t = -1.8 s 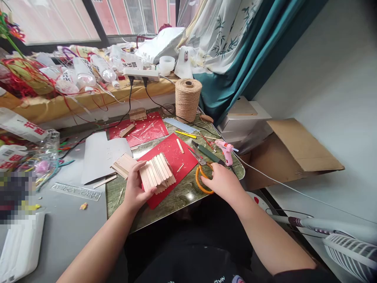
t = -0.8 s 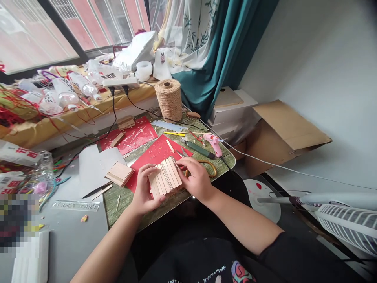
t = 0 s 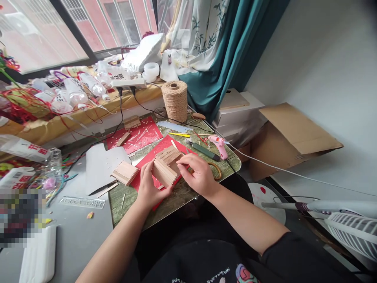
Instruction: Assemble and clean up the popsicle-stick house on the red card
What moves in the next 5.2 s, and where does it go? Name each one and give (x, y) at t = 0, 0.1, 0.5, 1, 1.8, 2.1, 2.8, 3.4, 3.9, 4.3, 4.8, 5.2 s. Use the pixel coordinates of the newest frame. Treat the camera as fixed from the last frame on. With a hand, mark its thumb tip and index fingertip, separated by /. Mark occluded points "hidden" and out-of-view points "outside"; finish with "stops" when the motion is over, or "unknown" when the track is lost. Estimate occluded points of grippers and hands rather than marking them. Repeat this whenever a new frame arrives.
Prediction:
popsicle-stick house: (167, 166) (166, 164) (158, 159) (157, 161) (159, 162) (159, 162) (159, 163) stops
orange-handled scissors: (214, 170) (214, 170) (214, 170) (214, 170) (214, 170) (214, 170) (214, 170) (198, 166) (204, 167) (206, 172) (196, 169) (192, 168)
left hand: (172, 185)/(155, 161) (171, 182)/(151, 162) (166, 176)/(146, 165) (157, 175)/(147, 165) (158, 179)/(160, 177) (158, 179)/(160, 178) (156, 178)/(159, 176) (156, 178)/(151, 174) (154, 182)/(145, 163) (160, 181)/(146, 156) (158, 179)/(147, 157) (157, 180)/(146, 158)
right hand: (178, 168)/(174, 166) (174, 173)/(173, 166) (169, 161)/(164, 160) (166, 169)/(163, 168) (169, 173)/(165, 175) (169, 175)/(166, 178) (182, 173)/(179, 170) (202, 182)/(203, 170) (210, 184)/(212, 176) (205, 192)/(205, 172) (195, 189)/(194, 171) (190, 182)/(187, 167)

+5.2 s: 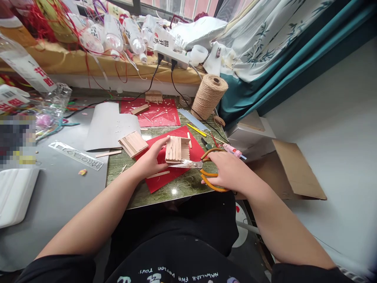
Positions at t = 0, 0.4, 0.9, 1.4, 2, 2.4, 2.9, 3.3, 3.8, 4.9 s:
right hand: (204, 178)/(207, 163) (203, 174)/(204, 163) (203, 173)/(204, 161) (203, 172)/(205, 161) (204, 171)/(206, 161) (204, 169)/(207, 160) stops

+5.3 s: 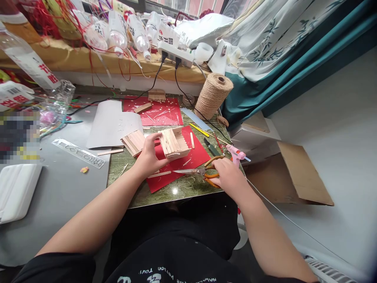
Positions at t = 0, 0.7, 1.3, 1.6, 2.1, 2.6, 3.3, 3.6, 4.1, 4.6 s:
popsicle-stick house: (174, 143) (177, 145) (176, 146) (176, 145) (176, 146) (176, 146) (173, 151) (178, 157) (177, 148) (180, 148)
orange-handled scissors: (202, 170) (212, 171) stops
left hand: (170, 159)/(162, 134) (175, 164)/(170, 142) (172, 159)/(172, 145) (172, 159)/(172, 146) (173, 159)/(172, 147) (171, 159)/(171, 147) (160, 149)/(161, 141) (169, 157)/(169, 149) (171, 161)/(174, 152) (172, 162)/(176, 150)
right hand: (207, 176)/(212, 171) (183, 161)/(184, 151) (183, 160)/(178, 157) (176, 161)/(178, 160) (175, 159)/(175, 161) (178, 166)/(175, 167) (203, 168)/(202, 159) (185, 160)/(185, 153) (181, 157)/(183, 155) (185, 160)/(188, 157)

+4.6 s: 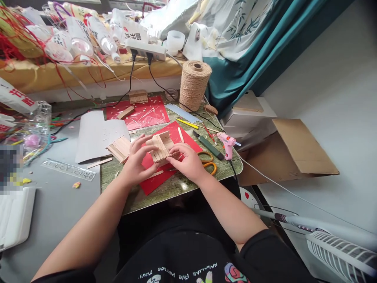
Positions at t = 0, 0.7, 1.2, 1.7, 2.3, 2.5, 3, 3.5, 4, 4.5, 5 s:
popsicle-stick house: (162, 148) (170, 153) (167, 151) (163, 150) (159, 151) stops
orange-handled scissors: (206, 163) (193, 166) (207, 176) (191, 173) (178, 174) (176, 172) (173, 172) (172, 171) (173, 172) (173, 170) (169, 169)
left hand: (157, 163)/(158, 150) (161, 148)/(170, 150) (159, 149)/(168, 148) (158, 147)/(166, 147) (156, 147)/(164, 147) (156, 146)/(163, 147) (155, 146)/(162, 147) (154, 146)/(160, 147) (152, 146)/(157, 143) stops
right hand: (169, 159)/(171, 155) (207, 171)/(199, 164) (206, 188)/(209, 181) (199, 181)/(189, 192) (179, 177)/(179, 190) (176, 175)/(178, 189) (171, 175)/(177, 190) (166, 178)/(175, 190) (167, 177)/(176, 190) (167, 173)/(173, 189) (165, 172)/(170, 189)

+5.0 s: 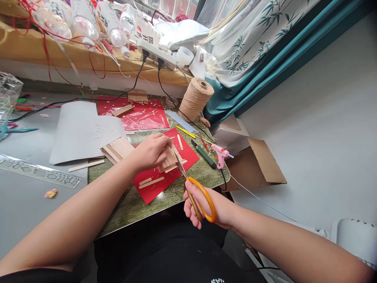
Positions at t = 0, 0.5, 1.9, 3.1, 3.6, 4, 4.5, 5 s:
popsicle-stick house: (168, 158) (169, 158) (173, 157) (175, 163) (171, 163) (172, 162) (172, 162) (174, 156)
orange-handled scissors: (186, 176) (185, 176) (205, 165) hidden hidden (221, 170) stops
left hand: (164, 152)/(170, 149) (164, 152)/(170, 149) (170, 152)/(175, 152) (165, 169)/(178, 150) (165, 170)/(180, 152) (170, 164)/(178, 152) (166, 169)/(178, 148) (169, 164)/(181, 148)
right hand: (186, 178)/(185, 196) (189, 176)/(184, 196) (202, 173)/(207, 172) (184, 161)/(179, 152) (179, 161)/(177, 159) (177, 159)/(175, 159) (178, 159)/(175, 158) (181, 160)/(178, 153)

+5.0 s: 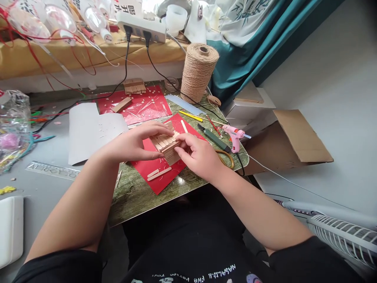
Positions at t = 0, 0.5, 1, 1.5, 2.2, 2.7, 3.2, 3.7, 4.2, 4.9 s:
popsicle-stick house: (168, 146) (170, 144) (172, 143) (169, 146) (169, 145) (172, 142) (176, 142) (181, 143) (176, 140) (167, 161)
orange-handled scissors: (225, 160) (225, 160) (225, 160) (225, 160) (225, 160) (225, 160) (225, 160) (232, 157) (255, 167) (271, 181)
left hand: (164, 156)/(175, 137) (171, 156)/(181, 139) (173, 156)/(181, 138) (172, 157)/(178, 141) (172, 157)/(176, 141) (170, 156)/(176, 139) (169, 154)/(177, 138) (174, 159)/(183, 136) (178, 157)/(162, 126) (162, 148)/(167, 144)
right hand: (178, 150)/(173, 143) (176, 148)/(177, 147) (175, 148)/(177, 151) (174, 149)/(173, 152) (172, 149)/(178, 153) (193, 147)/(194, 152) (222, 162)/(221, 166) (222, 167)/(220, 155) (230, 176)/(227, 169) (242, 197)/(223, 196)

